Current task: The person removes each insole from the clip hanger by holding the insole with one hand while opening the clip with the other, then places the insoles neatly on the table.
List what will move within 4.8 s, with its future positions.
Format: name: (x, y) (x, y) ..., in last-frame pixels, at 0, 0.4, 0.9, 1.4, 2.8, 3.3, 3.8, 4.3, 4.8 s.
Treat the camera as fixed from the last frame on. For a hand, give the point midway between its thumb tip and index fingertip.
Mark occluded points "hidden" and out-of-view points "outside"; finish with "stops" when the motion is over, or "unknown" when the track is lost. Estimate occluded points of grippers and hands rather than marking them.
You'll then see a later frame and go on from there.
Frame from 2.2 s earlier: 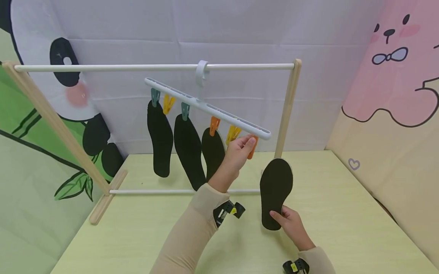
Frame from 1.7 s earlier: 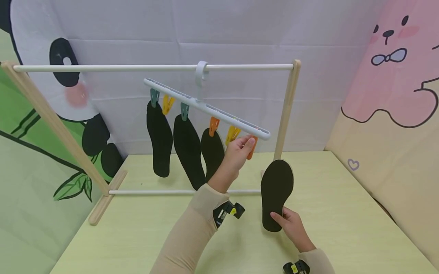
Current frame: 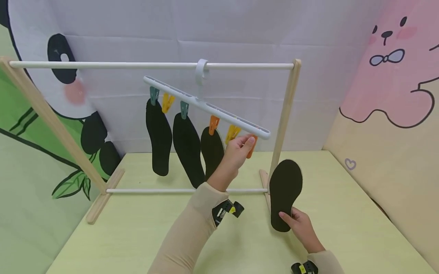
black insole: (284, 195) (286, 195) (287, 196) (288, 196) (290, 197) stops
right hand: (273, 213) (274, 212) (275, 213) (275, 212) (279, 214) (279, 215) (279, 215) (282, 216) (283, 214)

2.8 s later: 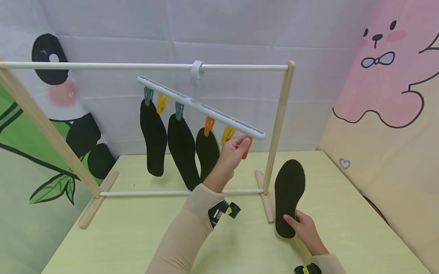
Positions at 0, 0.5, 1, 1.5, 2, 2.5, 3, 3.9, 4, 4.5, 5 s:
black insole: (288, 197) (288, 199) (288, 199) (290, 199) (289, 197) (288, 200) (290, 200) (290, 202) stops
right hand: (277, 214) (277, 216) (278, 216) (280, 217) (282, 214) (282, 217) (283, 216) stops

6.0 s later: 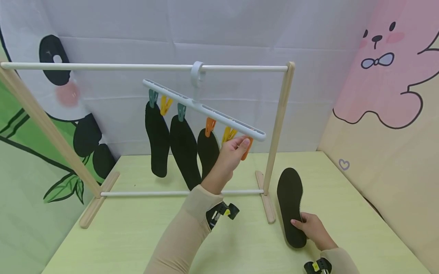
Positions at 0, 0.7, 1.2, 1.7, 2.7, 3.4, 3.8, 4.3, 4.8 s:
black insole: (290, 206) (289, 209) (289, 209) (290, 211) (290, 214) stops
right hand: (284, 220) (283, 221) (284, 222) (285, 224) (284, 226) stops

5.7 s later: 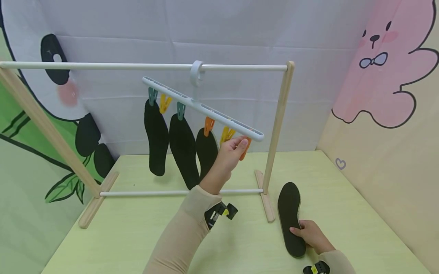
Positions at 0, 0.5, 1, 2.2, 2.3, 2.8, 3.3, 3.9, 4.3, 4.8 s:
black insole: (289, 218) (290, 218) (290, 219) (307, 232) (307, 232) (304, 231) (300, 229) stops
black insole: (207, 155) (207, 155) (207, 155) (207, 155) (207, 155) (207, 155) (207, 155) (207, 155) (207, 155) (240, 169)
pale blue clip hanger with colored pegs: (199, 107) (199, 106) (199, 106) (212, 114) (212, 114) (213, 114) (222, 112) stops
left hand: (242, 140) (242, 140) (242, 140) (254, 144) (254, 144) (254, 142) (246, 148) (223, 129) (227, 128) (228, 132)
right hand: (284, 229) (285, 230) (287, 231) (299, 239) (299, 238) (298, 235) (291, 228) (288, 229) (287, 230) (275, 222)

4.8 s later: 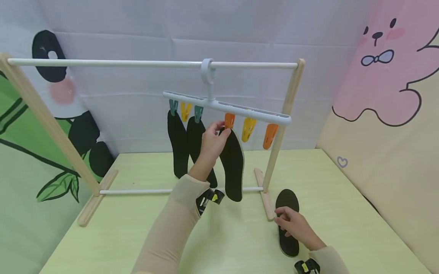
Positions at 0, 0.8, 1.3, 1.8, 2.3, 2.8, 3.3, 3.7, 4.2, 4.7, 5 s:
black insole: (233, 162) (234, 168) (234, 171) (234, 175) (233, 176) (234, 176) (233, 176) (230, 178) (222, 177) (218, 178) (218, 178)
pale blue clip hanger with colored pegs: (217, 105) (218, 106) (217, 107) (219, 107) (218, 107) (217, 107) (213, 107) (212, 108) (201, 108) stops
left hand: (223, 126) (223, 128) (222, 129) (221, 126) (223, 124) (223, 123) (220, 122) (217, 122) (208, 123) stops
right hand: (267, 215) (237, 203) (236, 209) (236, 214) (236, 214) (235, 212) (230, 198) (227, 199) (220, 201) (217, 202) (216, 202)

